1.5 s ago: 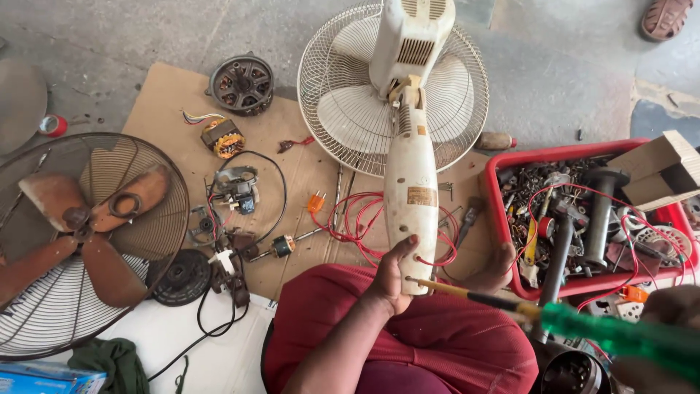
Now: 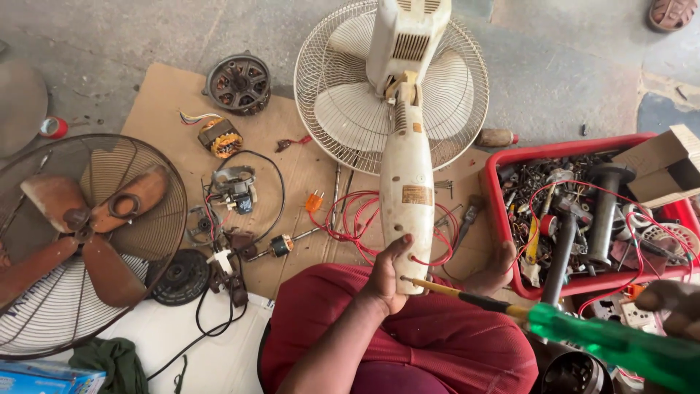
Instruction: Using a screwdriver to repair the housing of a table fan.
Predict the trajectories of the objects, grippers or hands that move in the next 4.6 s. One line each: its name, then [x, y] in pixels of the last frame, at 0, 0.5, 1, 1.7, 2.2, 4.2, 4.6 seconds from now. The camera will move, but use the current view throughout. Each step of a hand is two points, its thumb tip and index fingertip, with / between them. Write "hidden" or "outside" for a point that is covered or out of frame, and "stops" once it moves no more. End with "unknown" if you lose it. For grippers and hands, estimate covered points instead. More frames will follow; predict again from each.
white table fan: [404, 123] [407, 117] [407, 119] [400, 131] [396, 143] [395, 140] [394, 133]
left hand: [406, 234]/[424, 240] [408, 233]/[424, 239] [408, 231]/[426, 243] [403, 257]/[418, 257] [396, 268]/[414, 268] [392, 262]/[412, 263] [394, 258]/[412, 259]

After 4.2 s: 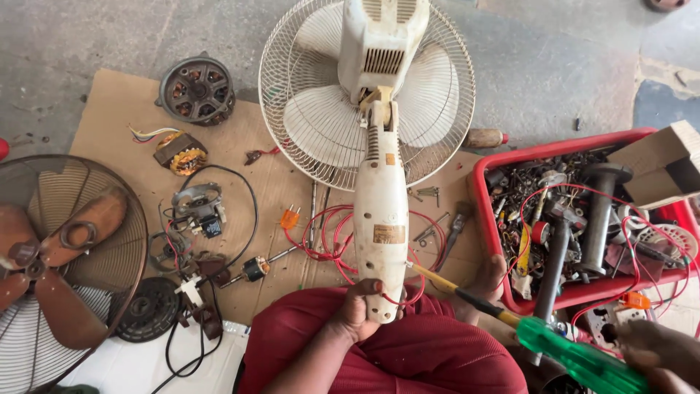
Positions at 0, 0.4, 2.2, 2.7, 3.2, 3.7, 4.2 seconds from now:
white table fan: [377, 146] [377, 138] [375, 141] [369, 147] [370, 139] [367, 140] [361, 146]
green-handled screwdriver: hidden [533, 318] [546, 302] [527, 349] [516, 388] [497, 357] [476, 365]
left hand: [379, 282]/[401, 279] [380, 278]/[400, 274] [373, 271]/[397, 273] [330, 265]/[378, 259] [312, 272]/[356, 270] [321, 273]/[357, 275] [322, 274]/[357, 274]

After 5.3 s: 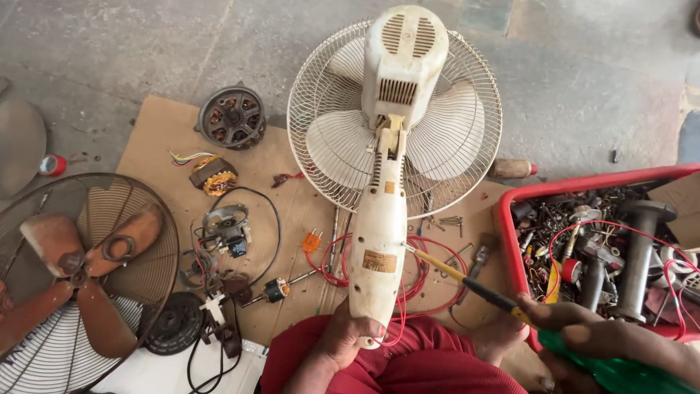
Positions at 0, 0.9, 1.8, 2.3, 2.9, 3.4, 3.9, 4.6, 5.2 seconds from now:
green-handled screwdriver: [527, 318] hidden hidden [528, 287] [526, 288] [526, 288] [531, 285] [512, 296] [519, 283]
left hand: [375, 329]/[388, 291] [378, 326]/[386, 301] [383, 324]/[391, 298] [385, 326]/[392, 299] [384, 326]/[391, 300] [382, 327]/[389, 300] [382, 330]/[391, 303] [384, 331]/[392, 305] [385, 334]/[392, 310]

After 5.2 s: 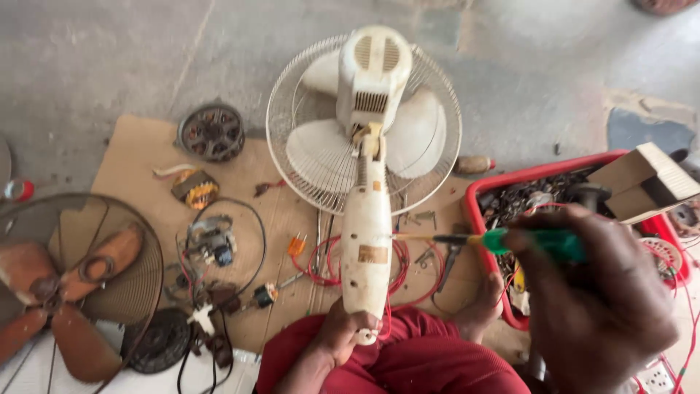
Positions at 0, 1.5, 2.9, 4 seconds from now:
green-handled screwdriver: [492, 240] [489, 214] [481, 168] [497, 153]
right hand: [520, 239]/[567, 209] [512, 222]/[558, 182] [525, 178]/[572, 117] [542, 157]/[604, 89]

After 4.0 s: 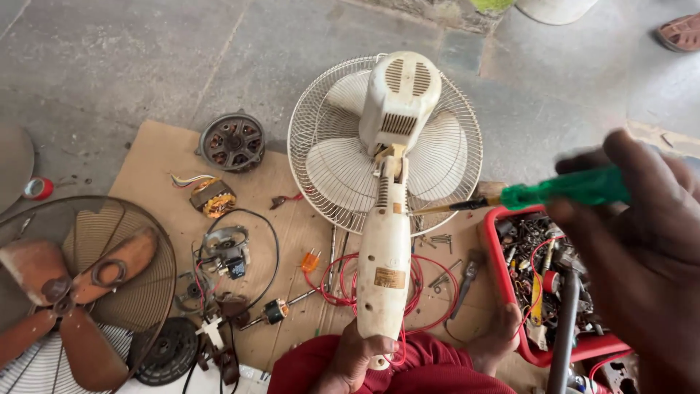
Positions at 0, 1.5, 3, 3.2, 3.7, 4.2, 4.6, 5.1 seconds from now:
green-handled screwdriver: [516, 197] [505, 198] [528, 187] [514, 206] [522, 206] [524, 209] [520, 211] [524, 233]
left hand: [388, 344]/[392, 318] [391, 345]/[394, 322] [397, 348]/[400, 327] [393, 349]/[397, 328] [394, 357]/[400, 335] [397, 357]/[401, 337] [408, 354]/[410, 336] [404, 359]/[407, 338]
right hand: [561, 203]/[623, 144] [550, 197]/[601, 148] [553, 184]/[625, 119] [556, 203]/[596, 136] [566, 214]/[594, 176] [554, 210]/[611, 156] [546, 212]/[612, 154] [569, 238]/[592, 200]

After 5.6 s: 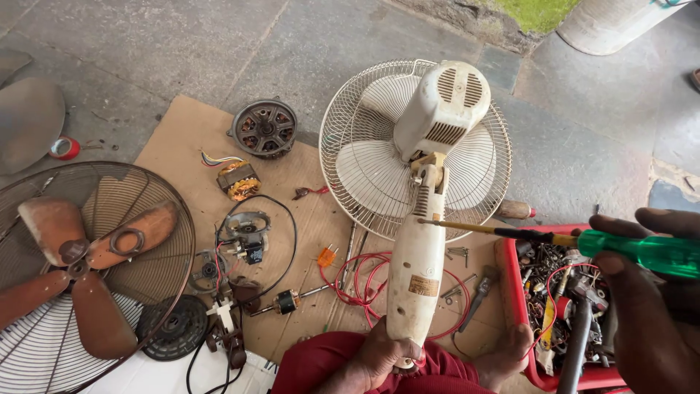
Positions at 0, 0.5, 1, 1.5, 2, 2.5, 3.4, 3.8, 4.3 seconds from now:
green-handled screwdriver: [569, 241] [558, 240] [531, 235] [516, 223] [515, 223] [572, 316] [506, 316] [513, 317] [524, 297]
right hand: [608, 255]/[646, 217] [592, 255]/[621, 224] [548, 254]/[622, 213] [545, 234]/[592, 189] [546, 214]/[605, 178] [588, 325]/[651, 296] [554, 347]/[590, 304] [555, 355]/[610, 318] [563, 322]/[625, 289]

